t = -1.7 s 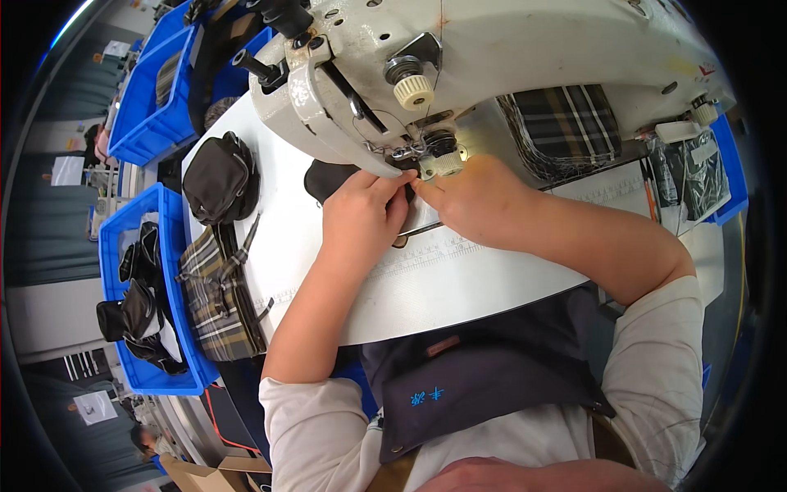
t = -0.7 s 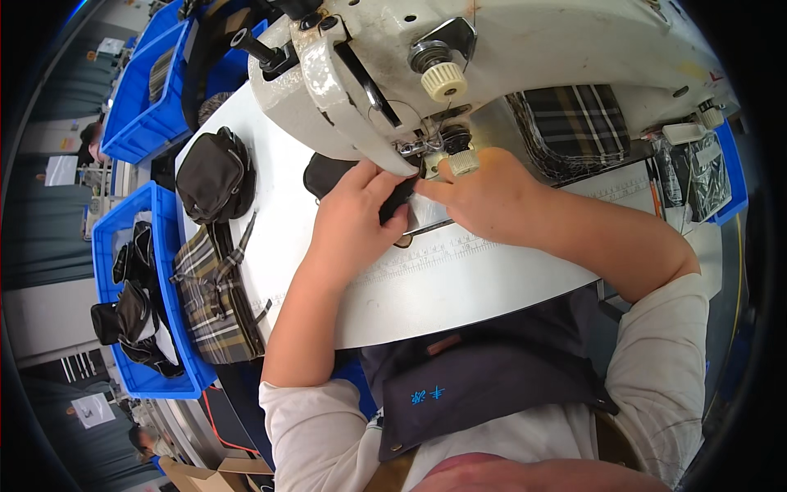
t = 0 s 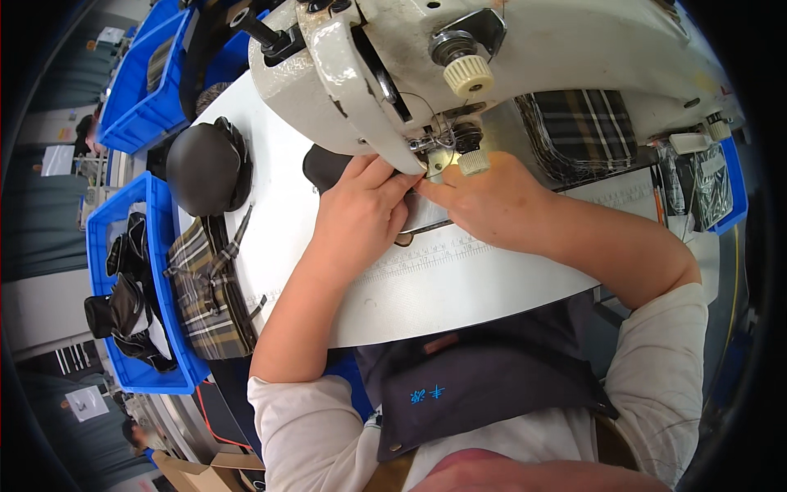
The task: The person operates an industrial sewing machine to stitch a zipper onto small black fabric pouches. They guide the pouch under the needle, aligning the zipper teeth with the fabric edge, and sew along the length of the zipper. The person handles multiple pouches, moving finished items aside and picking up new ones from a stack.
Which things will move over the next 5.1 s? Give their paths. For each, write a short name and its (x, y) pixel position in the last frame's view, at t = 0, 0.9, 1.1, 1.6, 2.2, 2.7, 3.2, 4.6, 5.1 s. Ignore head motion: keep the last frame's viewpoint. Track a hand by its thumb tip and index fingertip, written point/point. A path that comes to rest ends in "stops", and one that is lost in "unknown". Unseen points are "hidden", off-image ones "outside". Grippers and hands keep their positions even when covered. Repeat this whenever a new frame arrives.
black fabric zipper pouch: (355, 176) (357, 180) (357, 178) (363, 185) (366, 188) (368, 193) (369, 195) (370, 197) (365, 181)
left hand: (393, 199)/(413, 176) (403, 211)/(414, 170) (396, 208)/(418, 169) (415, 210)/(425, 169) (401, 230)/(412, 165) (403, 208)/(422, 180) (408, 214)/(426, 182) (413, 222)/(431, 185) (410, 197)/(419, 166)
right hand: (457, 202)/(443, 192) (455, 205)/(437, 191) (455, 210)/(443, 198) (459, 206)/(452, 199) (447, 231)/(425, 210) (450, 236)/(437, 209) (447, 241)/(442, 214) (465, 257)/(452, 228) (451, 228)/(441, 207)

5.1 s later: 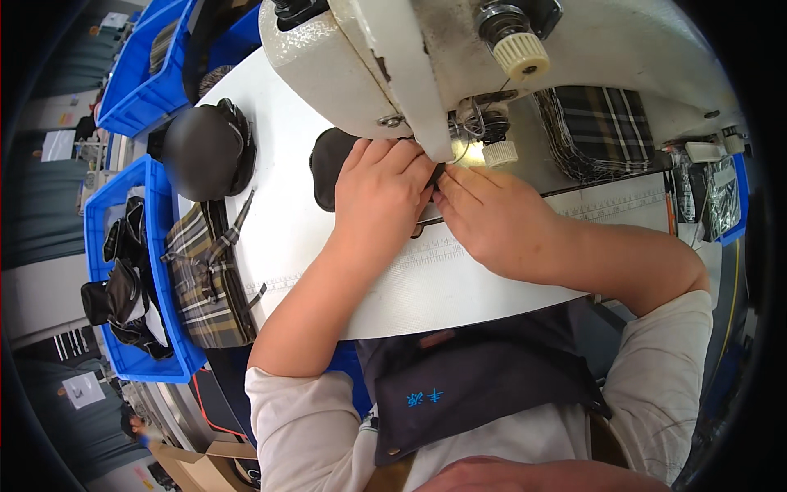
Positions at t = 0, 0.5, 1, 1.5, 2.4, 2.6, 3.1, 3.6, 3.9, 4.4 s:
black fabric zipper pouch: (375, 169) (378, 166) (377, 162) (374, 155) (372, 137) (375, 139) (373, 152) (375, 163) stops
left hand: (421, 187)/(432, 155) (421, 184)/(427, 159) (418, 179)/(429, 160) (418, 156)/(419, 142) (408, 156)/(408, 144) (416, 162)/(418, 150) (412, 176)/(425, 159) (411, 158)/(413, 144) (409, 158)/(405, 145) (416, 163)/(414, 153)
right hand: (462, 221)/(453, 198) (471, 223)/(444, 196) (471, 222)/(444, 195) (464, 201)/(444, 176) (457, 173)/(436, 151) (452, 178)/(438, 158) (456, 191)/(434, 170) (453, 195)/(437, 175) (456, 198)/(435, 176) (452, 197)/(448, 188)

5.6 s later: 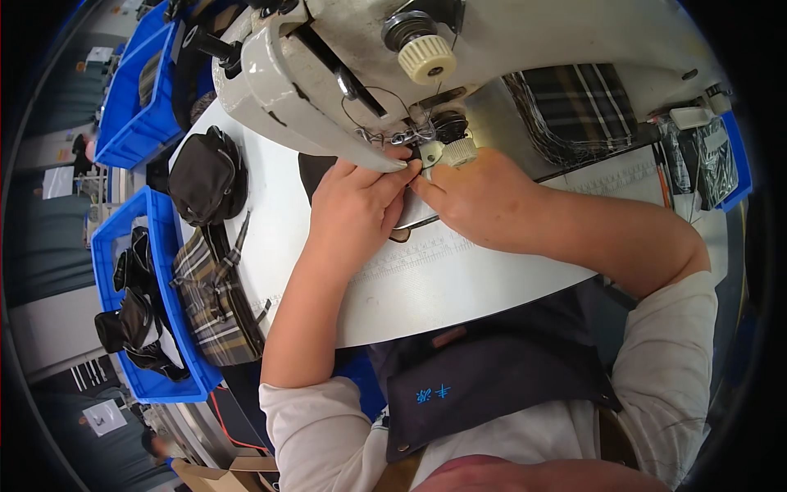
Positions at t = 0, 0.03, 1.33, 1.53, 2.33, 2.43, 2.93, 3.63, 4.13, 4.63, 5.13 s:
black fabric zipper pouch: (355, 176) (355, 176) (355, 178) (357, 179) (356, 181) (355, 181) (359, 183) (360, 184) (368, 187) (371, 185) (371, 196)
left hand: (395, 184)/(410, 167) (395, 184)/(411, 167) (399, 188)/(410, 165) (401, 187)/(412, 162) (382, 190)/(400, 161) (379, 189)/(400, 161) (394, 196)/(411, 166) (395, 195)/(406, 170) (402, 210)/(407, 166) (416, 209)/(412, 152) (397, 209)/(404, 163)
right hand: (446, 203)/(434, 189) (447, 204)/(431, 188) (447, 197)/(436, 185) (446, 198)/(435, 186) (445, 193)/(433, 181) (444, 192)/(438, 181) (445, 205)/(439, 196) (441, 198)/(435, 187) (450, 199)/(438, 188) (456, 185)/(451, 178) (446, 238)/(427, 214)

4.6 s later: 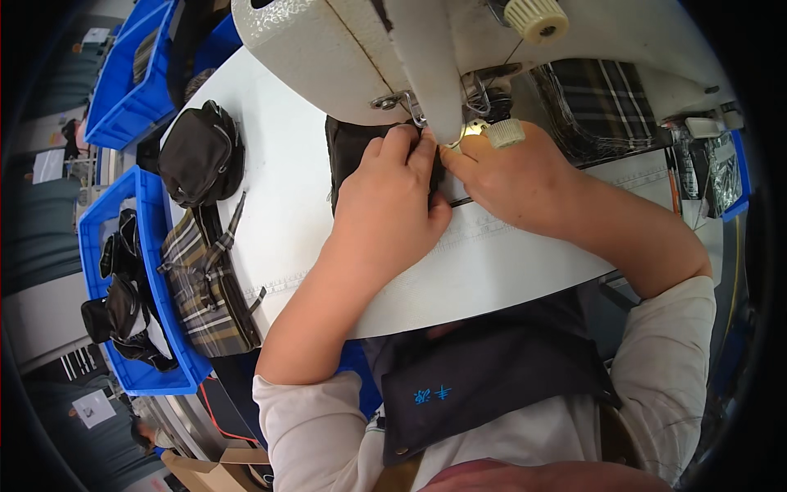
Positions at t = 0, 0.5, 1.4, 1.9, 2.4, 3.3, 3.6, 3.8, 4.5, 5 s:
black fabric zipper pouch: (382, 166) (383, 178) (390, 181) (391, 172) (383, 163) (382, 164) (379, 151) (381, 154) (383, 164) (380, 167)
left hand: (429, 194)/(428, 134) (410, 193)/(421, 145) (407, 195)/(436, 159) (415, 193)/(436, 158) (422, 174)/(433, 146) (428, 171)/(430, 147) (424, 161)/(420, 135) (394, 158)/(396, 145) (409, 179)/(417, 162) (414, 177)/(423, 158)
right hand: (473, 172)/(468, 164) (460, 226)/(442, 201) (467, 239)/(446, 207) (464, 233)/(443, 208) (460, 214)/(452, 190) (464, 213)/(452, 186) (464, 200)/(449, 175) (465, 201)/(447, 177) (458, 208)/(455, 194) (458, 227)/(448, 207)

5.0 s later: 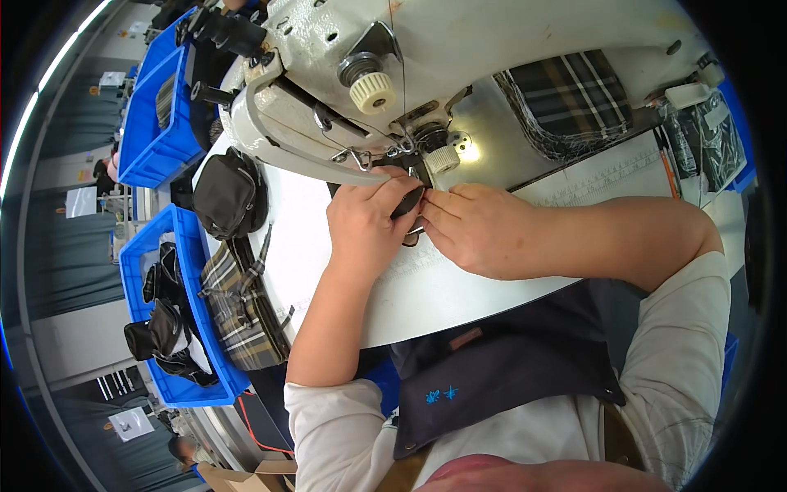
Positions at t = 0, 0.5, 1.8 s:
right hand: (456, 240)/(445, 223) (460, 241)/(451, 223) (452, 229)/(436, 208)

